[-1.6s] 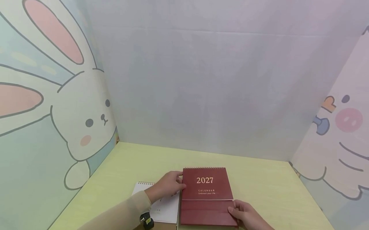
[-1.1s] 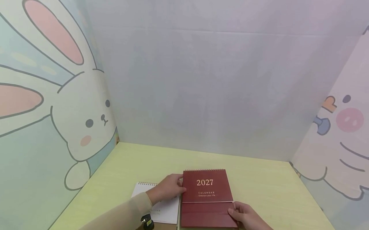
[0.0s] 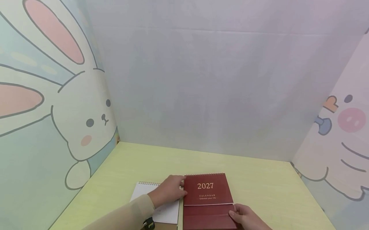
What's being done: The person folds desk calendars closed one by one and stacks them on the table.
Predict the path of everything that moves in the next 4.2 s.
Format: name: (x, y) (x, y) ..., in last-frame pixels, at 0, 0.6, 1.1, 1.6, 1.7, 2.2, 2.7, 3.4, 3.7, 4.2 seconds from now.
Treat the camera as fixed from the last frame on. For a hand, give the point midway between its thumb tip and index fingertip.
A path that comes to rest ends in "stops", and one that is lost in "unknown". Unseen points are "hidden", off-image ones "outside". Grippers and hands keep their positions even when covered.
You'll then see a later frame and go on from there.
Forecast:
left hand: (187, 188) (188, 194) (188, 194) (189, 188) (191, 186) (204, 191) (205, 197) (205, 203) unknown
right hand: (229, 219) (230, 222) (230, 223) (232, 216) (232, 209) (219, 190) (210, 198) unknown

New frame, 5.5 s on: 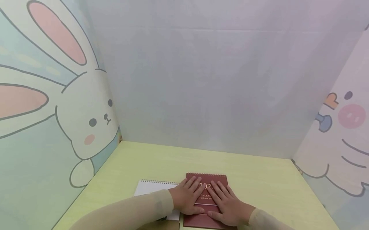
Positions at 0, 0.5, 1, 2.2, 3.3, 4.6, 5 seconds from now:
red 2027 desk calendar: (208, 201) (208, 201) (208, 201) (208, 201) (208, 201) (210, 196) (213, 192)

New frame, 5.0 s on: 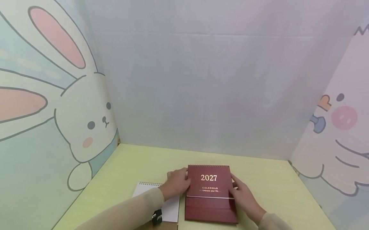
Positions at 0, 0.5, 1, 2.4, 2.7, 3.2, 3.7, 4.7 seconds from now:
red 2027 desk calendar: (210, 194) (211, 192) (208, 191) (189, 196) (185, 197) (178, 201) (171, 203) (163, 206)
left hand: (191, 176) (192, 172) (188, 172) (170, 177) (166, 178) (159, 181) (152, 183) (145, 186)
right hand: (231, 182) (232, 180) (229, 180) (210, 184) (206, 185) (200, 187) (192, 188) (184, 191)

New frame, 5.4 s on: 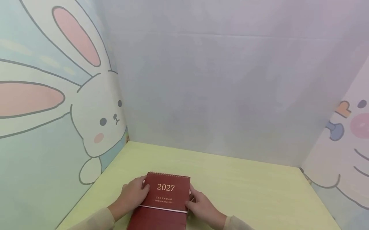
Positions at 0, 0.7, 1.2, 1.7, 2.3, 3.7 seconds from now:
red 2027 desk calendar: (163, 205) (159, 208) (160, 209) (167, 206) (179, 198) (179, 199)
left hand: (148, 183) (144, 187) (146, 192) (154, 191) (165, 185) (165, 183)
right hand: (184, 194) (179, 197) (177, 205) (186, 200) (198, 194) (200, 193)

